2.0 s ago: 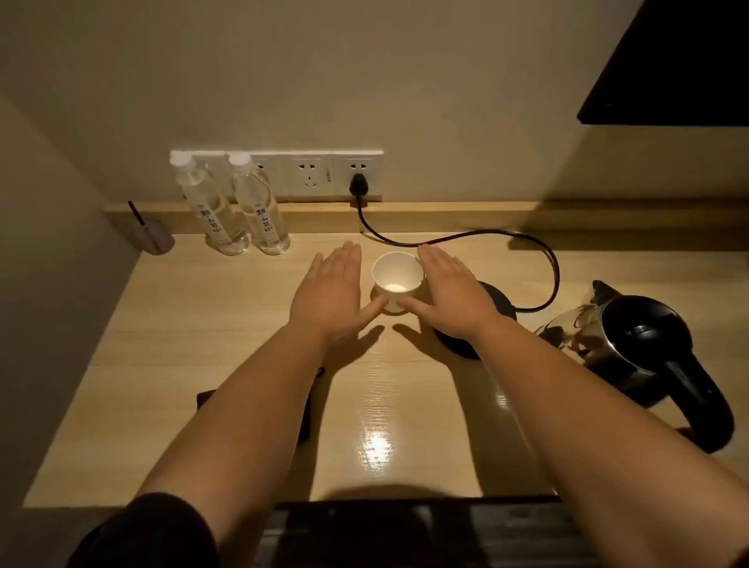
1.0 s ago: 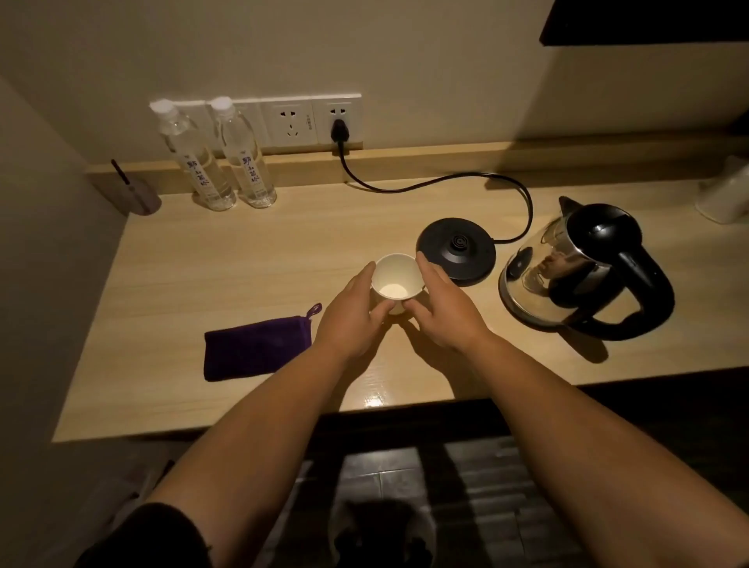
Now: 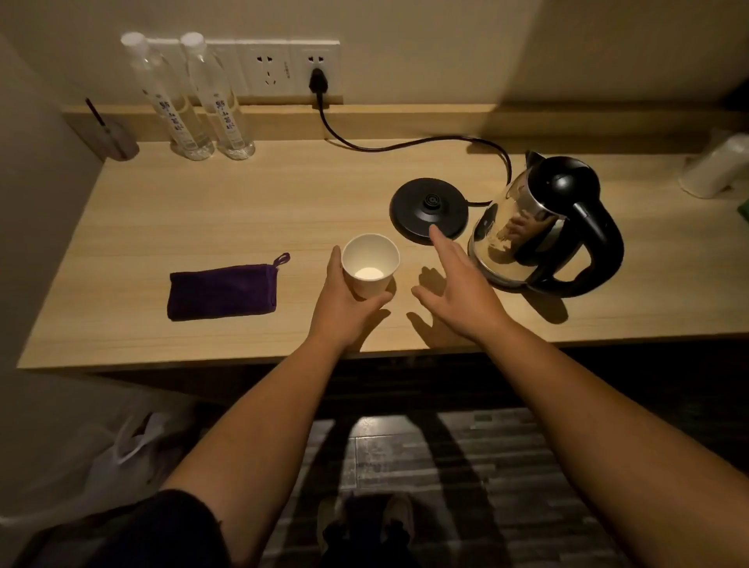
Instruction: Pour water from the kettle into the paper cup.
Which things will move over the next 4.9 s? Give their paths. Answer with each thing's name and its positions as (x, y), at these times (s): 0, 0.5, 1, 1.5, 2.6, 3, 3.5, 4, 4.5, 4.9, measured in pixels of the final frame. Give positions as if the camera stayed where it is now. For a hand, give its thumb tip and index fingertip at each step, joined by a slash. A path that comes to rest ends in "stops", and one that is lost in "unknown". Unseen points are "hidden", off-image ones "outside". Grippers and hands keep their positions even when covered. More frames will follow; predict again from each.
steel electric kettle with black handle: (538, 226) (533, 226) (508, 220) (469, 246) (472, 235) (471, 231) (478, 230) (480, 229) (482, 226) (475, 236)
left hand: (390, 293)/(337, 245) (385, 288)/(348, 254) stops
right hand: (410, 286)/(431, 222) (567, 252)/(594, 237) (553, 241)/(566, 224) (505, 229)/(515, 198) (440, 216)/(445, 184) (435, 213)/(443, 181) (437, 211)/(445, 178) (439, 210)/(446, 175) (439, 207)/(445, 174) (454, 208)/(461, 181)

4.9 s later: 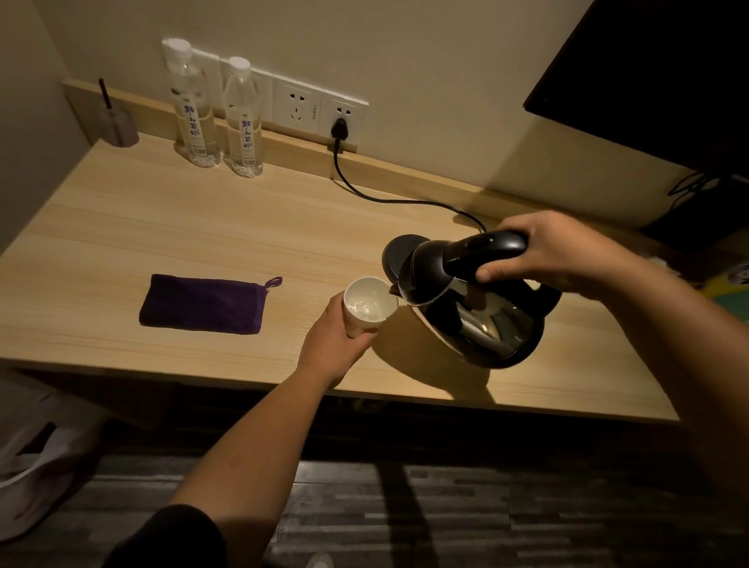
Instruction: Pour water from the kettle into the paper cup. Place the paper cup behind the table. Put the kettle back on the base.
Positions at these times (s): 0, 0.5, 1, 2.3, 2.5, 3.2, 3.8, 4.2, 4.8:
white paper cup: (369, 306) (369, 306) (370, 305) (343, 236) (341, 203) (346, 183) stops
steel electric kettle with black handle: (472, 300) (479, 314) (510, 313) (516, 317) (516, 317) (516, 317) (516, 317) (516, 317) (502, 311)
left hand: (380, 330)/(352, 290) (381, 330)/(351, 293) (384, 328)/(353, 292) (337, 256)/(331, 225) (334, 220)/(332, 190) (339, 201)/(334, 176) (355, 290)/(343, 261) (361, 323)/(348, 292) (356, 323)/(344, 293)
right hand: (476, 275)/(483, 254) (533, 318)/(541, 307) (551, 331)/(558, 330) (341, 259)/(351, 228) (341, 224)/(350, 195) (343, 203)/(356, 175) (379, 236)/(395, 202) (455, 284)/(454, 250) (547, 332)/(562, 326)

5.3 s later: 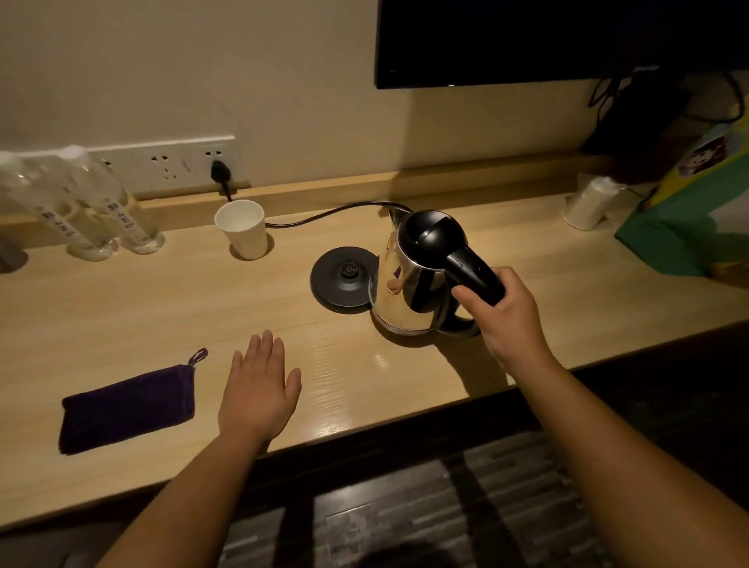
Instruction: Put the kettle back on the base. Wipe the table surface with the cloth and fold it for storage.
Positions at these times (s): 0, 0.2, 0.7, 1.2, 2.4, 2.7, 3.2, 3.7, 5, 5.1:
steel electric kettle with black handle: (423, 275) (391, 249) (356, 244) (357, 246) (359, 245) (361, 255) stops
purple cloth: (128, 408) (128, 408) (128, 408) (128, 408) (128, 408) (128, 408) (128, 408) (123, 406) outside (11, 307)
left hand: (294, 366)/(276, 338) (295, 366)/(277, 337) (295, 366)/(277, 335) (295, 366)/(276, 334) (294, 366)/(275, 336) (285, 380)/(245, 343) (113, 451)/(44, 426) outside outside outside
right hand: (457, 289)/(472, 274) (423, 257)/(437, 245) (377, 241)/(392, 231) (375, 247)/(389, 234) (372, 253)/(404, 205) (333, 369)/(345, 318) (182, 433)/(197, 370) (49, 473)/(64, 415) outside outside

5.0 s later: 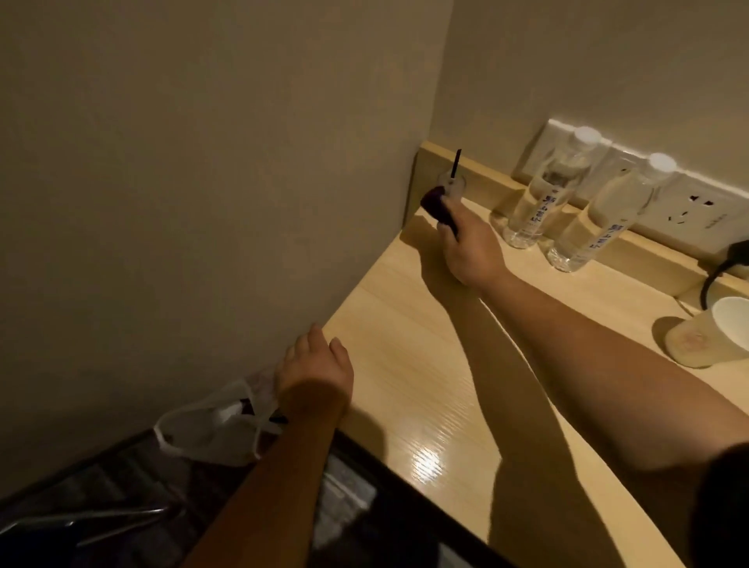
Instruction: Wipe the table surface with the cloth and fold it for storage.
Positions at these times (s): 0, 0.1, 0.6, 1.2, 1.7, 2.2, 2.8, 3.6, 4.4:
purple cloth: (439, 207) (429, 240) (424, 333) (513, 445) (481, 246) (489, 412) (617, 479) (557, 305) outside
left hand: (334, 346)/(317, 339) (333, 346)/(319, 341) (343, 342)/(319, 332) (343, 340)/(315, 333) (342, 345)/(318, 343) (347, 343)/(318, 335) (417, 376)/(391, 339) (414, 382)/(386, 348) (419, 380)/(387, 346)
right hand: (440, 223)/(437, 197) (406, 246)/(399, 224) (394, 362)/(384, 332) (538, 411)/(509, 400) (453, 256)/(445, 231) (455, 444)/(444, 401) (677, 457)/(630, 447) (538, 326)/(528, 297) outside

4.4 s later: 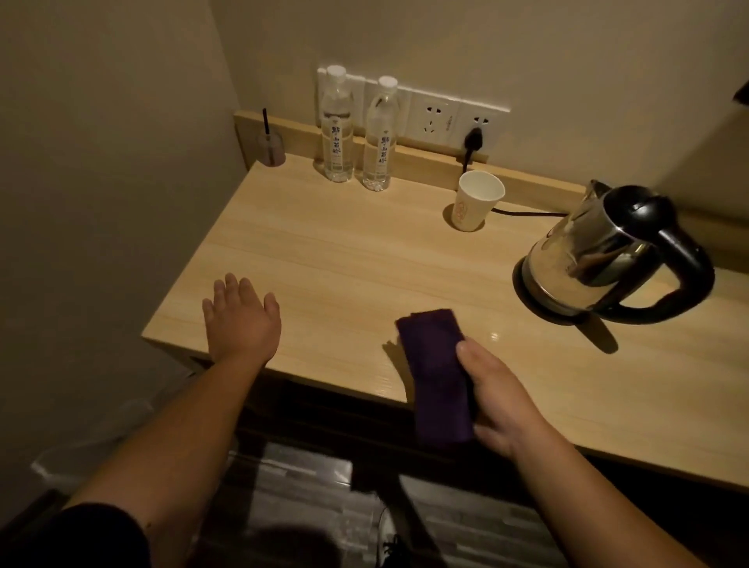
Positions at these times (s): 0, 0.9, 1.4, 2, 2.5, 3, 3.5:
purple cloth: (437, 376) (448, 265) (502, 430) (447, 432) (335, 311) (267, 237) (310, 279)
left hand: (267, 294)/(238, 281) (268, 299)/(239, 286) (268, 305)/(239, 290) (418, 396)/(409, 323) (298, 289)/(307, 281) (249, 200)/(261, 197) (262, 285)/(274, 280)
right hand: (454, 342)/(432, 336) (433, 279)/(422, 258) (485, 454)/(462, 417) (441, 395)/(409, 402) (404, 322)/(398, 315) (290, 258)/(291, 248) (343, 298)/(343, 293)

